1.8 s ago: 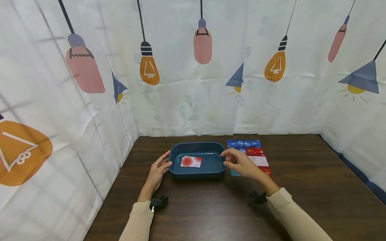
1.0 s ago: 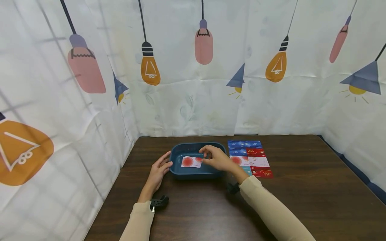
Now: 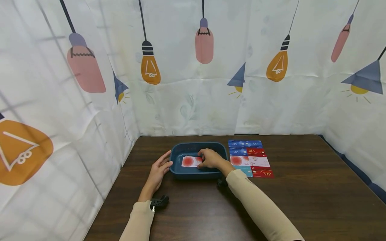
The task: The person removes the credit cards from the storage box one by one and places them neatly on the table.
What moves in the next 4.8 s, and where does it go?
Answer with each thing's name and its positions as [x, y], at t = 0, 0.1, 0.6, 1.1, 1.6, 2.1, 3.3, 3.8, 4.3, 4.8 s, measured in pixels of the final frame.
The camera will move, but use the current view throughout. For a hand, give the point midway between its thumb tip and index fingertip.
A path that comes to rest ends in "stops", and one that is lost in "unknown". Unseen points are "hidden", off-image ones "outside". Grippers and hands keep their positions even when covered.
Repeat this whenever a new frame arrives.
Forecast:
white card with red circle: [192, 161] [192, 161] [192, 162] [193, 162] [192, 160] [193, 159] [192, 154] [196, 153] [200, 152] [205, 152]
right hand: [191, 163] [191, 163] [192, 164] [192, 163] [192, 161] [192, 158] [191, 152] [196, 151] [200, 150] [206, 151]

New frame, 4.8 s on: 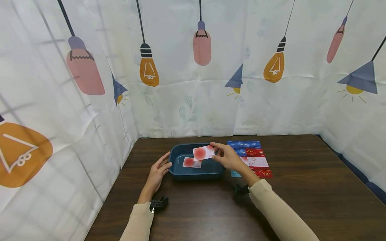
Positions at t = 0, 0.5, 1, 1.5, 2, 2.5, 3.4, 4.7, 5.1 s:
white card with red circle: [204, 153] [210, 155] [218, 156] [225, 157] [232, 160] [239, 162] [243, 176] [244, 183] [244, 184]
right hand: [205, 151] [212, 154] [220, 156] [227, 158] [234, 161] [242, 163] [245, 176] [246, 186] [246, 186]

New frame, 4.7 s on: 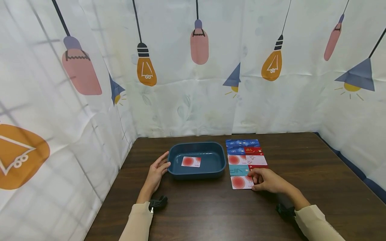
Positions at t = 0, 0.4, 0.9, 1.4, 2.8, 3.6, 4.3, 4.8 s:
right hand: [245, 184] [245, 185] [244, 185] [244, 185] [243, 186] [226, 172] [192, 161] [190, 161]

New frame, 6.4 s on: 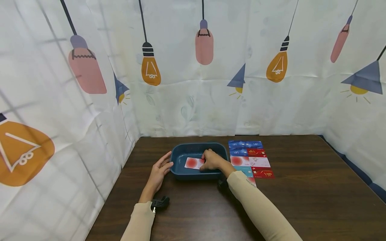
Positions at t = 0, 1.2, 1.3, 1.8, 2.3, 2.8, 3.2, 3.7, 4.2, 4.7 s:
white card with red circle: [195, 163] [194, 160] [193, 159] [192, 157] [191, 153] [197, 149] [202, 150] [213, 154] [226, 159] [242, 163]
right hand: [195, 166] [193, 160] [193, 159] [192, 157] [192, 153] [197, 150] [204, 150] [214, 154] [229, 161] [245, 165]

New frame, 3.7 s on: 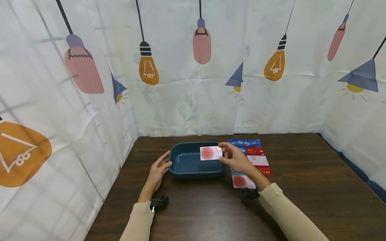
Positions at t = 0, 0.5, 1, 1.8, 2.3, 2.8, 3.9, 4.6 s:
white card with red circle: [211, 153] [225, 158] [241, 162] [257, 171] [262, 175] [265, 177] [266, 182] [266, 182]
right hand: [213, 153] [227, 160] [243, 164] [260, 172] [265, 175] [268, 178] [270, 183] [269, 184]

